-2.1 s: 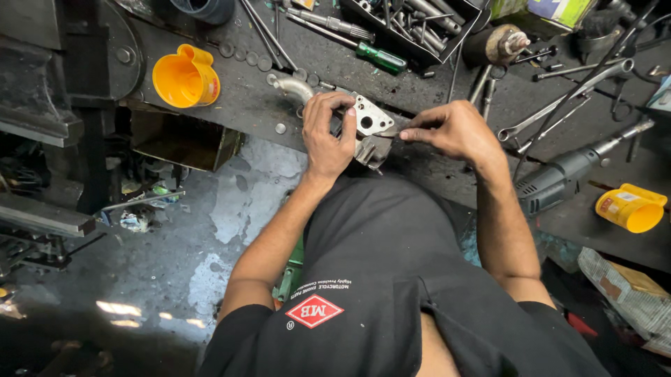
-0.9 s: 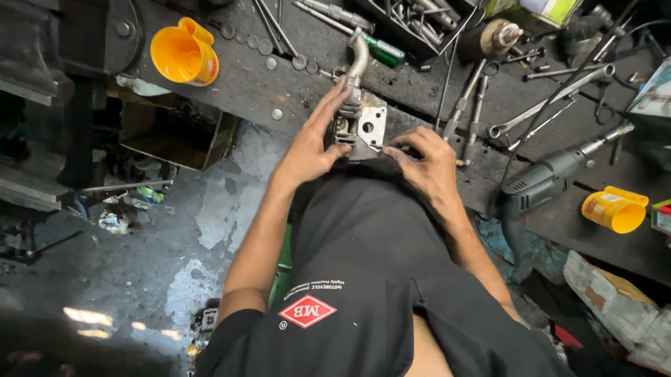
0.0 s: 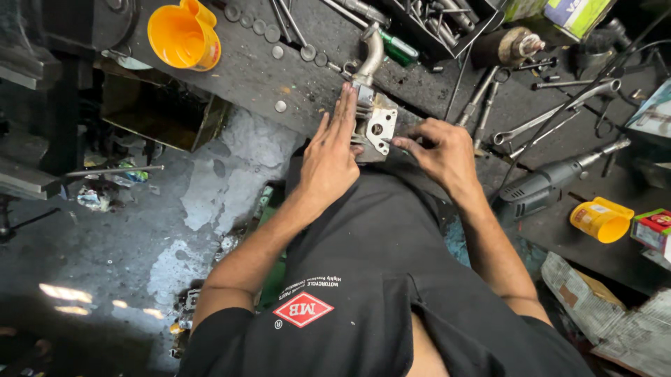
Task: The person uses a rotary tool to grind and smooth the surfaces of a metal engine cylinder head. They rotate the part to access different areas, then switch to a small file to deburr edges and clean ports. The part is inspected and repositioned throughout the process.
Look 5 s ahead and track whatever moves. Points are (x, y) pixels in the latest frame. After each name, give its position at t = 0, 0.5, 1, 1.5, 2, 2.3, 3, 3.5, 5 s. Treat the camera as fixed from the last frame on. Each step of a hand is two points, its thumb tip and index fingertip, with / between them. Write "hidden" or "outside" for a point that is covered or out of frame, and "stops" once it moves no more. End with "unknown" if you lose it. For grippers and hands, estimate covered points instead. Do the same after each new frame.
small file with brown handle: (409, 142) (406, 149) (413, 126) (411, 117) (409, 118) (410, 116) (419, 128) (412, 124) (413, 120)
right hand: (396, 141)/(409, 131) (395, 144)/(407, 134) (400, 127)/(415, 121) (400, 122)/(412, 116) (400, 121)/(412, 114) (399, 115)/(416, 109) (414, 133)/(418, 120) (403, 127)/(417, 123) (401, 123)/(413, 116)

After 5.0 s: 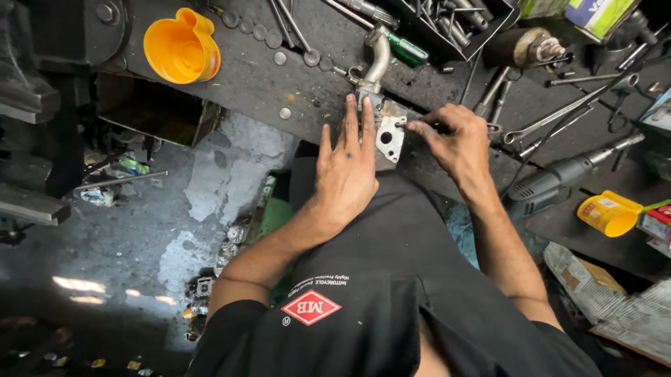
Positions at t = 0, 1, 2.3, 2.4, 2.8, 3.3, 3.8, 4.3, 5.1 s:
right hand: (410, 129)/(422, 121) (409, 127)/(423, 120) (413, 120)/(429, 117) (413, 122)/(428, 120) (409, 126)/(423, 120) (409, 127)/(422, 121) (409, 124)/(421, 124) (406, 127)/(417, 131) (406, 132)/(418, 136)

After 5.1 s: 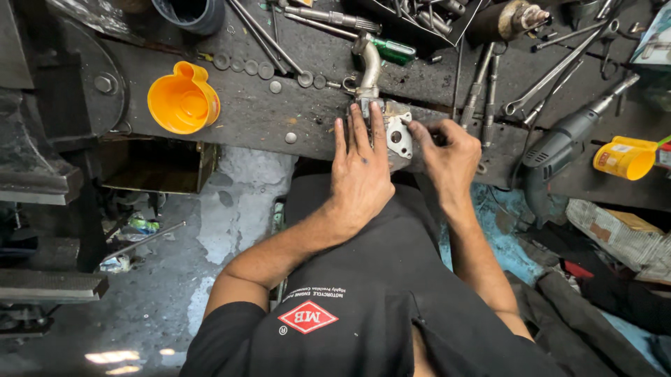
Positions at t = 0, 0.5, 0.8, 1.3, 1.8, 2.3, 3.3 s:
metal engine cylinder head with curved pipe: (386, 134) (392, 136) (393, 138) (368, 148) (336, 229) (248, 305) (170, 365)
small file with brown handle: (426, 129) (524, 93) (529, 74) (529, 74) (529, 74) hidden hidden
left hand: (374, 164)/(370, 104) (384, 163)/(370, 106) (408, 166)/(358, 134) (348, 164)/(335, 152) (321, 258)/(327, 229) (249, 310)/(248, 305) outside/(173, 363)
right hand: (414, 127)/(426, 127) (509, 93)/(523, 80) (531, 95)/(566, 69) (525, 115)/(530, 100) (457, 152)/(455, 145) (297, 213)/(286, 208) (114, 351)/(101, 354)

